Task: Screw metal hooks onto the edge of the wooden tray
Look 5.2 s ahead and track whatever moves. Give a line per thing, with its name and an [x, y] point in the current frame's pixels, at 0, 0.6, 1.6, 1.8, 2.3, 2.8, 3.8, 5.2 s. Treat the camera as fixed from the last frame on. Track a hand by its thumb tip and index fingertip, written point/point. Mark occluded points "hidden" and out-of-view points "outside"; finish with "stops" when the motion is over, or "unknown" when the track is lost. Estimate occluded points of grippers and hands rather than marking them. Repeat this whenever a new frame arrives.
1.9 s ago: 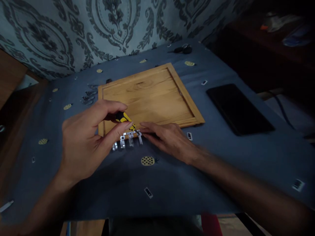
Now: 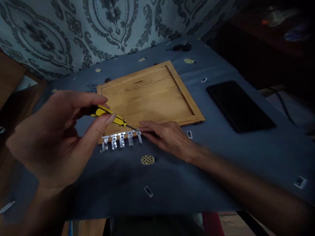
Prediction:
yellow and black screwdriver: [111, 117] [123, 120] [123, 119] [122, 119] [121, 119] [120, 120] stops
left hand: [108, 114]/[106, 100] [124, 117]/[123, 107] [122, 117]/[121, 109] [126, 116]/[118, 108] [125, 117]/[121, 113] [125, 118]/[118, 115] [123, 117]/[114, 114] [125, 119]/[121, 116]

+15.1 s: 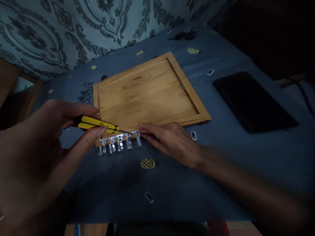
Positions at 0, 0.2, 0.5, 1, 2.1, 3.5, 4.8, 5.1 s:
yellow and black screwdriver: hidden [108, 125] [111, 124] [113, 123] [106, 122] [119, 123] [118, 122] [118, 121]

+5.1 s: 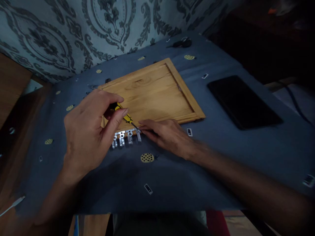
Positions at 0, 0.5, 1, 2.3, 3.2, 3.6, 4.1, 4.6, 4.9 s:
left hand: [126, 108]/[127, 104] [124, 109]/[128, 103] [124, 108]/[130, 102] [116, 107]/[118, 97] [122, 108]/[124, 102] [129, 109]/[129, 104] [130, 111]/[124, 100] [130, 109]/[126, 102] [127, 108]/[127, 101]

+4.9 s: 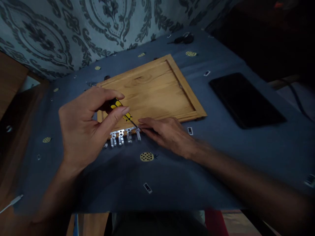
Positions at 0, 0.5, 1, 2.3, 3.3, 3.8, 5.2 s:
yellow and black screwdriver: [123, 110] [115, 107] [121, 111] [122, 111] stops
left hand: [127, 106]/[126, 98] [119, 101]/[118, 90] [126, 107]/[122, 97] [126, 109]/[126, 98] [126, 108]/[131, 98] [123, 109]/[129, 95] [124, 108]/[123, 98]

